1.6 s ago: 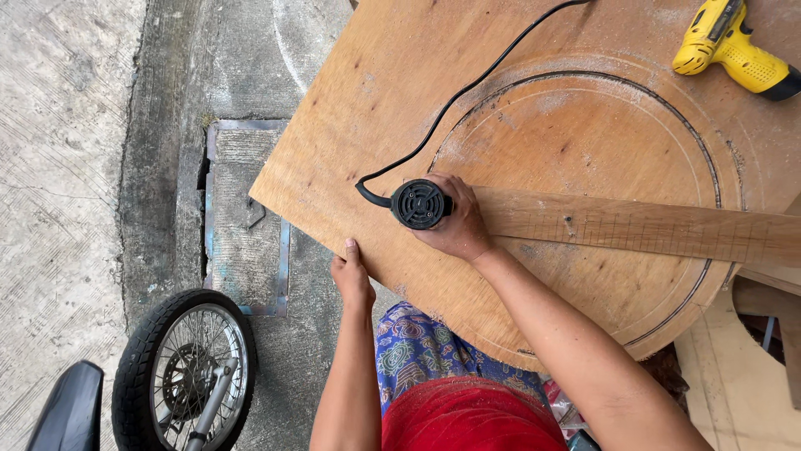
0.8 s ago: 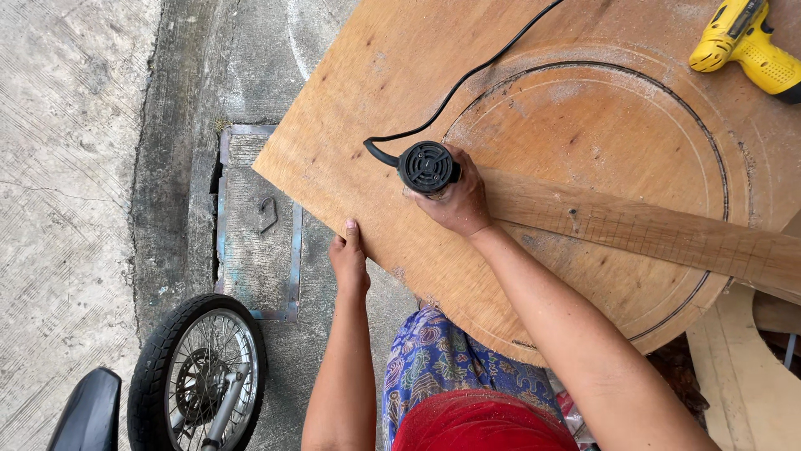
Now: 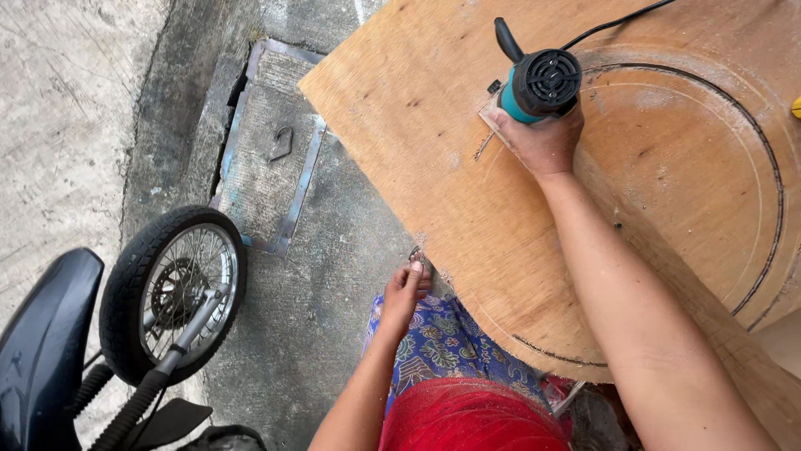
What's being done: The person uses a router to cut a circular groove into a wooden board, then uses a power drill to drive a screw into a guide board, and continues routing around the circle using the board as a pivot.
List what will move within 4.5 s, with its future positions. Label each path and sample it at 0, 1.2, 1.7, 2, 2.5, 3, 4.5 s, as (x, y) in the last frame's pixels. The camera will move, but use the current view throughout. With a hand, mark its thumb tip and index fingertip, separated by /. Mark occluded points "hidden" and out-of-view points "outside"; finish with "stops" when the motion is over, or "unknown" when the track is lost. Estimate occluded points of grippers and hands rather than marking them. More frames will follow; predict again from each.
teal and black trim router: (541, 88) (513, 121) (508, 134) (505, 142) (499, 156) (497, 142) (494, 149)
long wooden guide board with ruled marks: (645, 263) (631, 258) (624, 259) (620, 259) (613, 259) (626, 257) (621, 258)
left hand: (420, 264)/(426, 271) (400, 239)/(391, 228) (405, 199)/(392, 193) (402, 201)/(393, 197) (403, 198)/(396, 211) (405, 204)/(391, 230) (409, 203)/(395, 228)
right hand: (494, 113)/(554, 69) (477, 142)/(514, 115) unknown

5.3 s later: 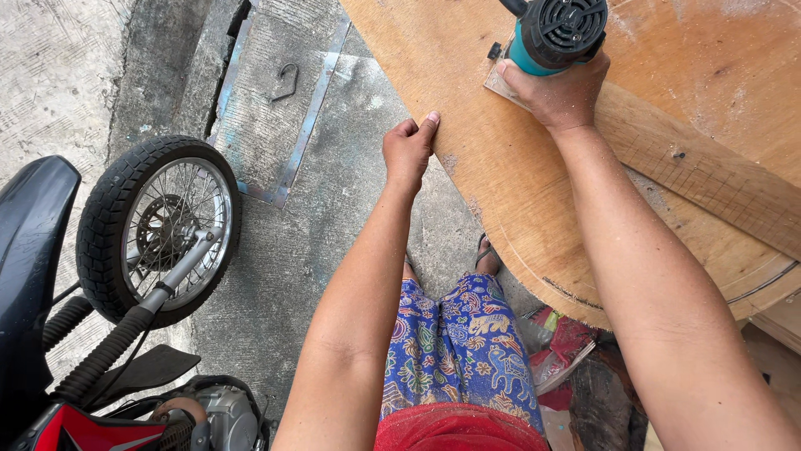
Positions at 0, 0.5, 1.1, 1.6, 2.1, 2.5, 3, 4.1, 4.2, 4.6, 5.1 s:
long wooden guide board with ruled marks: (698, 168) (698, 167) (697, 165) (694, 164) (693, 166) (693, 167) (692, 164) (693, 164) (692, 164) (693, 162) (716, 158)
left hand: (436, 114)/(414, 143) (434, 114)/(415, 144) (435, 114)/(419, 141) (438, 111)/(413, 139) (438, 111)/(412, 140) (438, 111)/(413, 140) (437, 112)/(413, 140) (438, 110)/(414, 140) (437, 111)/(413, 141) (438, 110)/(416, 140) (479, 117)/(434, 86)
right hand: (506, 60)/(545, 41) (504, 63)/(538, 39) (502, 62)/(530, 45) (501, 67)/(530, 46) (501, 70)/(537, 48) (501, 73)/(539, 50) (502, 71)/(537, 52) (500, 76)/(541, 47) (500, 75)/(538, 48) (501, 76)/(540, 51) (495, 77)/(530, 40)

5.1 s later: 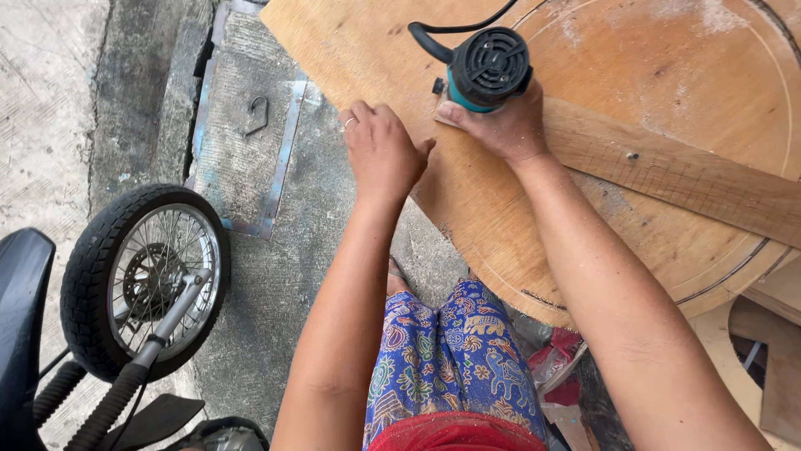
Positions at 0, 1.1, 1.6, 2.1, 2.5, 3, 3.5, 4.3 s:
teal and black trim router: (486, 71) (478, 77) (471, 84) (473, 87) (475, 86) (472, 88) stops
long wooden guide board with ruled marks: (661, 165) (689, 166) stops
left hand: (436, 143)/(387, 120) (507, 117)/(505, 73) (499, 121)/(499, 76) (503, 124)/(501, 74) (508, 122)/(502, 71) (505, 122)/(501, 74) (508, 123)/(501, 74) (506, 129)/(497, 77)
right hand: (442, 107)/(471, 68) (643, 190)/(676, 148) (644, 190)/(675, 151) (645, 191)/(675, 150) (647, 194)/(677, 150) (647, 196)/(676, 147) stops

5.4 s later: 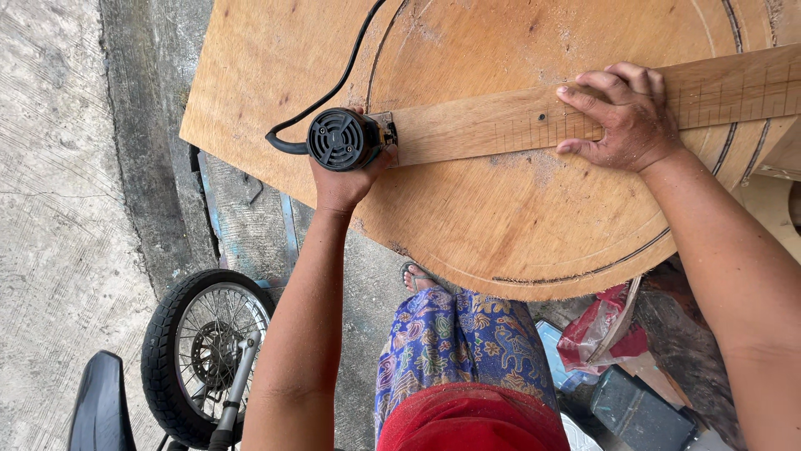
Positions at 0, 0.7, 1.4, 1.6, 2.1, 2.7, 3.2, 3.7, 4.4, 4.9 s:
teal and black trim router: (344, 139) (345, 142) (344, 146) (344, 147) (343, 150) (346, 152) (348, 153) (348, 156) stops
left hand: (390, 150)/(359, 116) (391, 152)/(361, 117) (392, 155)/(360, 122) (392, 155)/(360, 123) (391, 157)/(358, 126) (392, 159)/(363, 132) (393, 161)/(363, 131) (394, 162)/(361, 133) stops

